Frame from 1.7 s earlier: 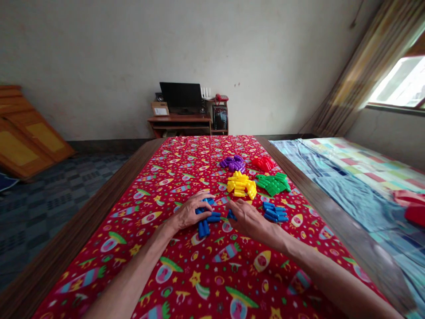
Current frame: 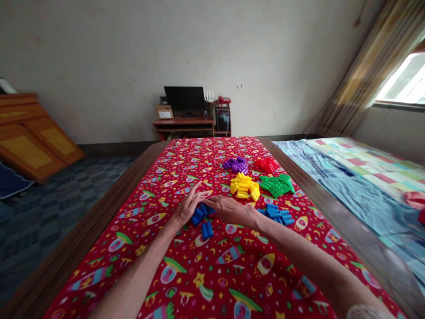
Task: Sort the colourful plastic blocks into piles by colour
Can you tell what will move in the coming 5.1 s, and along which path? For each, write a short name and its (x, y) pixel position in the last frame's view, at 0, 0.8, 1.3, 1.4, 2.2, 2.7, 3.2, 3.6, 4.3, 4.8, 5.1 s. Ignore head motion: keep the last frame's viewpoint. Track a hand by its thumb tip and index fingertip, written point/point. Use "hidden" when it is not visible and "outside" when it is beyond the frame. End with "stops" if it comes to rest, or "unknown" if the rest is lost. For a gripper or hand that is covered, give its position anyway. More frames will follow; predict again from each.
blue plastic block: (207, 209) (207, 209) (224, 209) (245, 208) (266, 207) (266, 207) (266, 207) hidden hidden hidden hidden
blue plastic block: (197, 217) (197, 217) (197, 217) (197, 217) (194, 212) (273, 222) (279, 227) hidden hidden hidden hidden
blue plastic block: (207, 230) (207, 230) (207, 230) (207, 230) (207, 230) (207, 230) (208, 229) (257, 217) hidden hidden hidden
pile of blue blocks: (279, 215) (279, 215) (279, 215) (279, 215) (279, 215) (279, 215) (279, 215) (279, 215) (274, 218) (270, 219) (270, 219)
left hand: (200, 193)/(203, 182) (204, 197)/(210, 192) (198, 192)/(205, 190) (199, 193)/(207, 190) (190, 186)/(198, 186) (202, 195)/(207, 196) (206, 233)/(209, 218) (253, 225)/(260, 207) (259, 221)/(268, 207) (200, 204)/(205, 204) (203, 206)/(208, 207)
right hand: (217, 211)/(204, 204) (248, 225)/(245, 222) (227, 213)/(222, 210) (247, 212)/(240, 206) (193, 221)/(192, 217) (273, 224)/(266, 221) (284, 230)/(278, 225) (299, 220)/(290, 215) (283, 217)/(277, 201) (303, 199)/(293, 200) (299, 200)/(292, 202)

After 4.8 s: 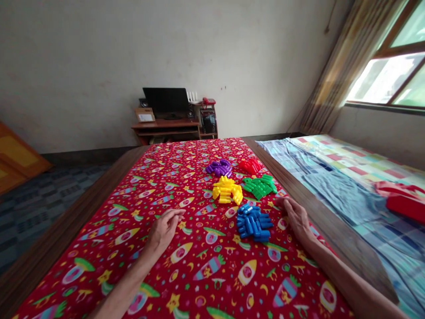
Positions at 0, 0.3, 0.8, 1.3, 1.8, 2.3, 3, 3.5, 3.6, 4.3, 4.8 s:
pile of blue blocks: (254, 222) (254, 222) (254, 222) (254, 222) (254, 222) (248, 228) (258, 213) (213, 213) (200, 212) hidden hidden
pile of yellow blocks: (227, 191) (227, 191) (227, 191) (227, 191) (227, 191) (212, 206) (211, 212) (173, 206) hidden hidden hidden
pile of green blocks: (260, 186) (260, 186) (260, 186) (260, 186) (248, 185) (228, 198) (231, 205) (212, 196) (212, 197) hidden hidden
pile of red blocks: (250, 167) (250, 167) (250, 167) (250, 167) (236, 166) (207, 179) (186, 186) (186, 186) (186, 186) hidden hidden
pile of purple blocks: (219, 168) (219, 168) (219, 168) (219, 168) (219, 168) (187, 183) (154, 199) (154, 199) (154, 199) hidden hidden
left hand: (179, 215)/(185, 214) (182, 217)/(188, 217) (181, 217)/(188, 217) (180, 220)/(187, 219) (180, 219)/(188, 218) (177, 214)/(182, 210) (272, 246)/(273, 229) (208, 220)/(206, 208) (197, 218)/(196, 205) (122, 210)/(129, 197) (116, 211)/(128, 201)
right hand: (285, 200)/(276, 200) (281, 201)/(275, 203) (292, 179)/(284, 182) (270, 148)/(257, 156) (236, 146)/(225, 156) (184, 162)/(180, 173) (224, 170)/(220, 176) (228, 173)/(223, 179) (238, 183)/(233, 184) (176, 198)/(173, 190) (176, 179)/(176, 185)

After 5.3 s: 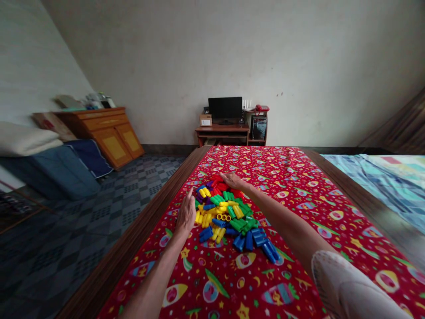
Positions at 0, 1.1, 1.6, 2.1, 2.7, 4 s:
heap of mixed-colour blocks: (226, 215) (209, 228) (215, 231) (212, 228) (212, 224) (235, 233)
left hand: (192, 196)/(196, 188) (220, 200)/(221, 192) (229, 286)/(237, 254) (217, 206)/(220, 194) (199, 209)/(200, 198) (219, 275)/(206, 228)
right hand: (218, 173)/(222, 183) (223, 219)/(222, 192) (242, 183)/(240, 179) (224, 209)/(217, 207) (231, 241)/(228, 208) (292, 204)/(284, 202)

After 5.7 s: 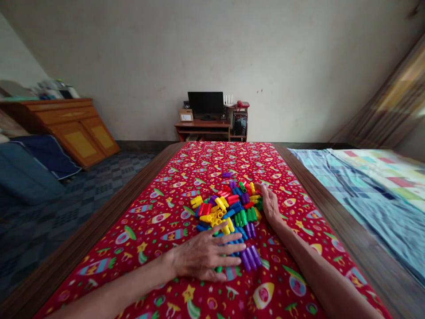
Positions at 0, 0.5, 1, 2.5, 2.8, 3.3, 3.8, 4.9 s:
heap of mixed-colour blocks: (227, 217) (228, 209) (226, 211) (220, 208) stops
yellow plastic block: hidden hidden hidden (250, 192) (252, 188) (281, 172) (285, 172) (285, 172)
yellow plastic block: hidden hidden hidden hidden (248, 185) (248, 185) (248, 185) (283, 176)
left hand: (227, 282)/(242, 266) (222, 170)/(228, 167) (219, 178)/(223, 176) (192, 185)/(196, 180) (195, 192)/(200, 189) stops
right hand: (264, 186)/(252, 185) (253, 189)/(247, 182) (257, 186)/(248, 179) (255, 194)/(251, 189) (257, 187)/(255, 190) (285, 170)/(284, 176) (251, 178)/(253, 184) (287, 173)/(284, 170)

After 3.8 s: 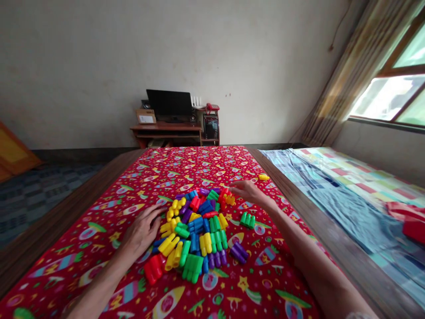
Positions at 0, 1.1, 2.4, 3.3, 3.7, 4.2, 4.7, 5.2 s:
yellow plastic block: (230, 199) (262, 181) stops
red plastic block: (224, 192) (224, 192) (224, 192) (231, 177) (228, 177) stops
red plastic block: (222, 201) (222, 201) (223, 197) (237, 181) (230, 182) stops
red plastic block: (210, 214) (210, 214) (210, 214) (210, 214) (210, 214) (222, 188) (235, 179) (235, 179)
right hand: (230, 188)/(232, 194) (264, 177)/(261, 174) (224, 200)/(221, 199) (240, 187)/(233, 176) (221, 196)/(217, 197) (220, 194)/(226, 200) (233, 182)/(228, 181) (194, 204)/(194, 205)

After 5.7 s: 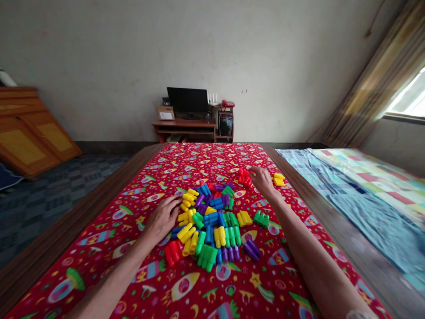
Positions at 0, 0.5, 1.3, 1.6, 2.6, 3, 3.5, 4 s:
red plastic block: (218, 188) (212, 186) (249, 181) (249, 181) hidden hidden hidden hidden
red plastic block: (212, 187) hidden hidden (206, 187) (253, 175) (253, 175) (253, 175) hidden
red plastic block: hidden hidden hidden hidden (217, 194) (220, 190) (221, 182) (237, 169)
purple plastic block: hidden hidden hidden hidden (207, 202) (210, 196) (207, 192) (187, 205)
left hand: (178, 207)/(184, 202) (177, 207)/(183, 202) (177, 207)/(183, 202) (178, 208)/(183, 203) (178, 207)/(184, 203) (177, 208)/(183, 203) (176, 202)/(178, 188) (192, 210)/(188, 193)
right hand: (250, 173)/(246, 173) (215, 186)/(208, 182) (210, 188)/(198, 179) (210, 190)/(199, 186) (225, 185)/(217, 185) (226, 192)/(215, 189) (221, 189)/(216, 186) (234, 174)/(231, 167)

